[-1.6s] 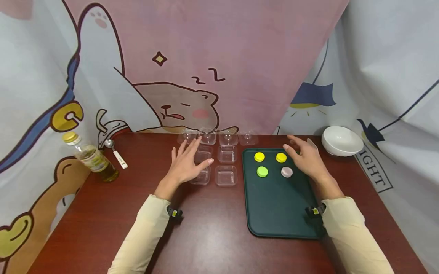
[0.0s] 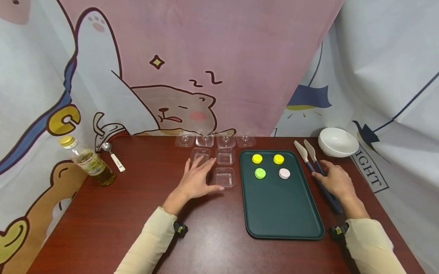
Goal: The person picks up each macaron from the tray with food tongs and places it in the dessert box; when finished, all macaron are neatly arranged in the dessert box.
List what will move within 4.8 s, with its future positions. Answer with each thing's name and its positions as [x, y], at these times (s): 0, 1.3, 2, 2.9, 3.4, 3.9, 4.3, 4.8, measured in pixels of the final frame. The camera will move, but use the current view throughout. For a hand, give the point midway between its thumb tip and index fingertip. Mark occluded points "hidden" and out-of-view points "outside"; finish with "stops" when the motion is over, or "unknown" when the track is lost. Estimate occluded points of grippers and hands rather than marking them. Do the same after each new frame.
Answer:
white and navy food tongs: [318, 174] [319, 172] [321, 166] [310, 164] [299, 167] [290, 170] [288, 172] [287, 172]
right hand: [324, 168] [326, 171] [325, 165] [314, 163] [304, 168] [297, 172] stops

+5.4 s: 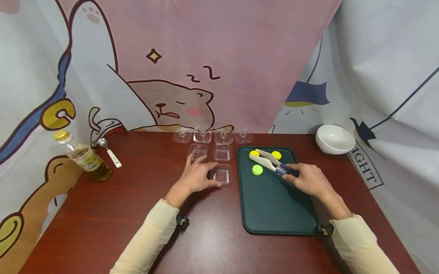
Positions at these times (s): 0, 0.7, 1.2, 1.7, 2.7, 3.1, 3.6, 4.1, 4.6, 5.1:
white and navy food tongs: [283, 170] [279, 167] [271, 171] [260, 176] [253, 183] [253, 183] [253, 183] [257, 179] [272, 172] [291, 165]
yellow macaron: [254, 155] [249, 152] [240, 155] [228, 163] [221, 173] stops
right hand: [290, 171] [287, 170] [279, 173] [269, 178] [261, 186] [260, 186] [261, 186] [265, 183] [281, 175] [300, 168]

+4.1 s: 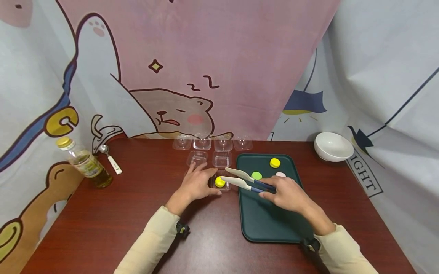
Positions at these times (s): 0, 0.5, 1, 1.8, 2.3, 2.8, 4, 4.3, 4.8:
white and navy food tongs: [256, 186] [270, 178] [289, 172] [302, 176] [302, 178] [302, 178] [292, 172] [285, 170] [270, 168]
yellow macaron: [275, 163] [275, 163] [275, 163] [275, 163] [275, 163] [275, 162] [264, 153] [256, 152] [240, 151]
left hand: [224, 181] [216, 173] [197, 170] [195, 178] stops
right hand: [264, 190] [280, 181] [299, 174] [310, 178] [310, 180] [310, 180] [301, 173] [294, 172] [277, 170]

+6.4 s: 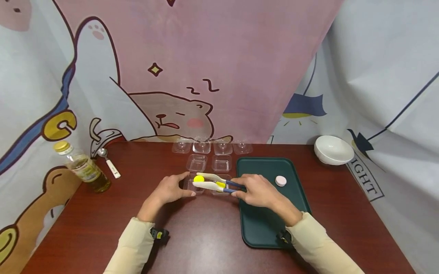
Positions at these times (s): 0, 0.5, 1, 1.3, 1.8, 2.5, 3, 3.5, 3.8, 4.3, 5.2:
white and navy food tongs: [231, 187] [229, 188] [228, 189] [228, 189] [228, 189] [264, 181] [282, 185] [286, 190] [287, 192] [288, 195] [287, 197]
right hand: [236, 189] [233, 189] [232, 190] [232, 190] [233, 190] [271, 184] [290, 188] [295, 192] [296, 194] [296, 196] [295, 198]

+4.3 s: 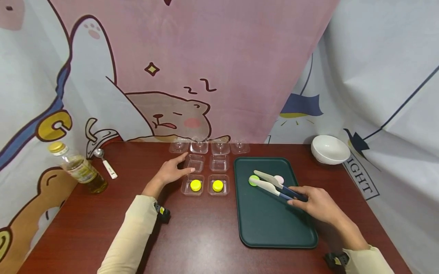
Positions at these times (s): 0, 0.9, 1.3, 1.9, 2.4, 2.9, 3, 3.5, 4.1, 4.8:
white and navy food tongs: [285, 194] [285, 196] [284, 196] [284, 194] [279, 186] [270, 176] [269, 175] [256, 170] [242, 169] [231, 167]
green macaron: [254, 180] [254, 180] [254, 180] [254, 177] [249, 169] [240, 161] [239, 160] [227, 156] [212, 158] [202, 158]
right hand: [293, 196] [293, 198] [293, 198] [293, 195] [287, 187] [278, 178] [277, 177] [262, 171] [247, 169] [235, 168]

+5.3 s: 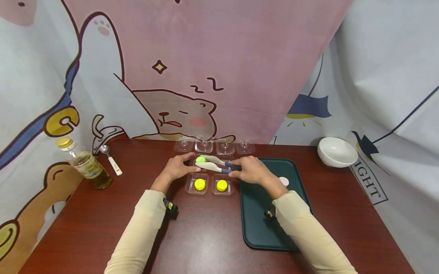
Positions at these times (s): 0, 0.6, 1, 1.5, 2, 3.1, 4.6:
white and navy food tongs: [230, 168] [228, 169] [228, 168] [242, 168] [272, 169] [308, 192] [311, 197]
left hand: [201, 161] [201, 160] [201, 161] [201, 161] [200, 156] [222, 157] [227, 161]
right hand: [233, 170] [232, 171] [232, 171] [247, 170] [278, 170] [315, 194] [319, 200]

